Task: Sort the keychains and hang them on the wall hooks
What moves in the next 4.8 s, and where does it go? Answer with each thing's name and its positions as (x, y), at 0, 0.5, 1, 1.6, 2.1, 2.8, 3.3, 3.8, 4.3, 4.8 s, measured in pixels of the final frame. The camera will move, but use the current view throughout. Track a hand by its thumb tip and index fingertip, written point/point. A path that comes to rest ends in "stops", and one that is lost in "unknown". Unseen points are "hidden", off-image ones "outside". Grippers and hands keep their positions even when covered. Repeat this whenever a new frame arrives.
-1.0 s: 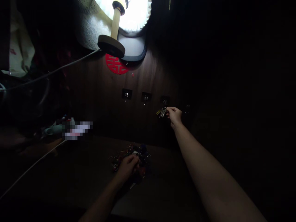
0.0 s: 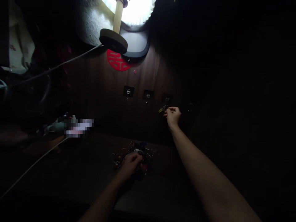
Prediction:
key ring with a small grey tag: hidden hidden (163, 144) (171, 111) (168, 111) stops
left hand: (143, 155)/(142, 162) (143, 157)/(142, 163) (144, 158)/(142, 165) (145, 158)/(142, 166) (144, 159)/(142, 166) (145, 163)/(145, 169) (121, 149)/(122, 146) (116, 148)/(117, 149) (132, 142)/(131, 145) (137, 147)/(137, 150)
right hand: (167, 110)/(168, 109) (156, 148)/(155, 148) (161, 140)/(161, 142) (172, 107)/(171, 106) (168, 109)/(166, 106) (158, 147)/(157, 144) (157, 152)/(154, 150) (155, 152)/(151, 150) (143, 155)/(141, 148) (146, 153)/(141, 150)

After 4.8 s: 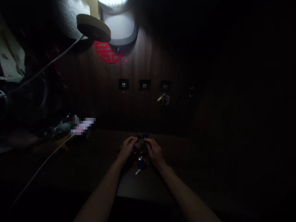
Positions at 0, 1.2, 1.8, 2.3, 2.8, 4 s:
small bunch of silver keys: (142, 142) (146, 142) (164, 98) (162, 100) (165, 99) (165, 99)
left hand: (138, 139)/(138, 142) (141, 141)/(142, 143) (138, 141)/(139, 141) (138, 142)/(140, 143) (138, 141)/(140, 142) (127, 141)/(128, 138)
right hand: (147, 144)/(142, 141) (151, 139)/(149, 140) (166, 94)/(166, 94) (164, 97)/(165, 97) (159, 120)/(157, 115) (158, 144)/(154, 142)

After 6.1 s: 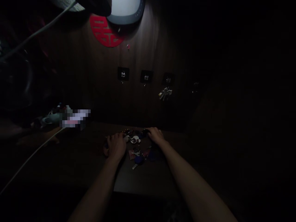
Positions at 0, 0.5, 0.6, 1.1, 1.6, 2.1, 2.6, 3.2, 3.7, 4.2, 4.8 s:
keychain with a round blue fob: hidden hidden hidden (151, 137) (148, 139) (145, 141) (156, 135) (196, 97) stops
keychain with a grey oval fob: (126, 139) hidden hidden hidden (120, 141) stops
keychain with a dark strap: (144, 133) (148, 136) stops
left hand: (123, 140)/(124, 137) (126, 140)/(130, 134) (128, 140)/(131, 134) (130, 141)/(134, 136) (140, 142)/(142, 138) (140, 140)/(140, 139) (136, 136)/(137, 137) (138, 138)/(138, 140) (138, 138)/(138, 140) (137, 137)/(137, 139) (132, 134)/(133, 136)
right hand: (149, 134)/(145, 129) (153, 135)/(151, 134) (154, 135)/(151, 134) (154, 136)/(152, 135) (148, 132)/(148, 133) (142, 136)/(143, 138) (153, 127)/(154, 128) (197, 93)/(199, 94) (190, 103)/(191, 103) (176, 120)/(177, 118) (149, 141)/(147, 140)

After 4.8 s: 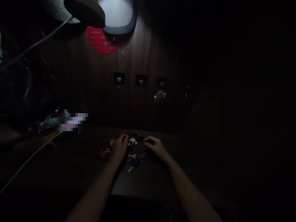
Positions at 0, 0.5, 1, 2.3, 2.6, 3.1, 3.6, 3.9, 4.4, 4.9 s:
keychain with a red tag: (130, 158) (130, 158) hidden (138, 147) (140, 146) (147, 143) (166, 135) (177, 131) (187, 107) (179, 116)
left hand: (128, 137)/(129, 138) (127, 137)/(129, 138) (132, 145)/(134, 144) (136, 141)/(138, 139) (135, 139)/(141, 139) (138, 141)/(143, 141) (142, 145)/(143, 139) (137, 142)/(138, 139) stops
right hand: (144, 143)/(143, 142) (139, 157)/(136, 155) (141, 150)/(140, 150) (139, 144)/(139, 145) (143, 139)/(143, 139) (152, 133)/(154, 133) (167, 126)/(168, 127) (180, 116)/(182, 118) (188, 97)/(190, 97) (181, 106)/(184, 107)

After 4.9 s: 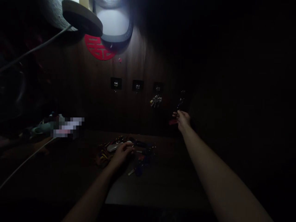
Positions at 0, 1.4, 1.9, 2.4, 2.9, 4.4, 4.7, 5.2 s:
dark keychain with a metal ring: (153, 149) hidden hidden hidden (149, 148) (146, 142) (158, 135) (182, 115)
left hand: (134, 148)/(134, 145) (135, 150)/(136, 147) (140, 159)/(147, 156) (135, 154)/(136, 151) (135, 155)/(134, 151) (134, 145)/(136, 147) (134, 146)/(136, 148) (135, 146)/(137, 149)
right hand: (177, 110)/(179, 111) (150, 147)/(148, 147) (153, 151)/(147, 151) (152, 153)/(149, 150) (150, 151)/(150, 150) (146, 142)/(146, 144) (161, 133)/(161, 135) (182, 111)/(184, 112)

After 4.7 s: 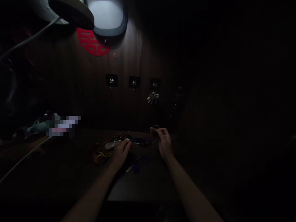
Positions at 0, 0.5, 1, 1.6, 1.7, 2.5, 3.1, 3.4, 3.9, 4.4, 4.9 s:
dark keychain with a metal ring: (154, 131) (179, 111) (179, 102) (179, 100) (179, 101) (177, 99) stops
keychain with a dark strap: (140, 142) (140, 142) (140, 142) (140, 142) (140, 142) (140, 142) (140, 142) (142, 142) (145, 145) (154, 142) (154, 143)
left hand: (131, 143)/(133, 145) (132, 143)/(134, 147) (133, 143)/(135, 147) (133, 144)/(134, 148) (133, 144)/(134, 148) (132, 146)/(133, 149) (136, 155)/(138, 153) (137, 157)/(139, 153) (134, 154)/(137, 152) (128, 149)/(130, 147) (128, 148)/(131, 145)
right hand: (158, 130)/(158, 131) (179, 107)/(181, 108) (178, 99)/(181, 99) (178, 98)/(179, 99) (177, 100)/(178, 100) (165, 132)/(168, 126) (148, 144)/(144, 141) (148, 147)/(144, 138) (148, 147)/(146, 143) (156, 141)/(154, 138) (153, 141)/(154, 141)

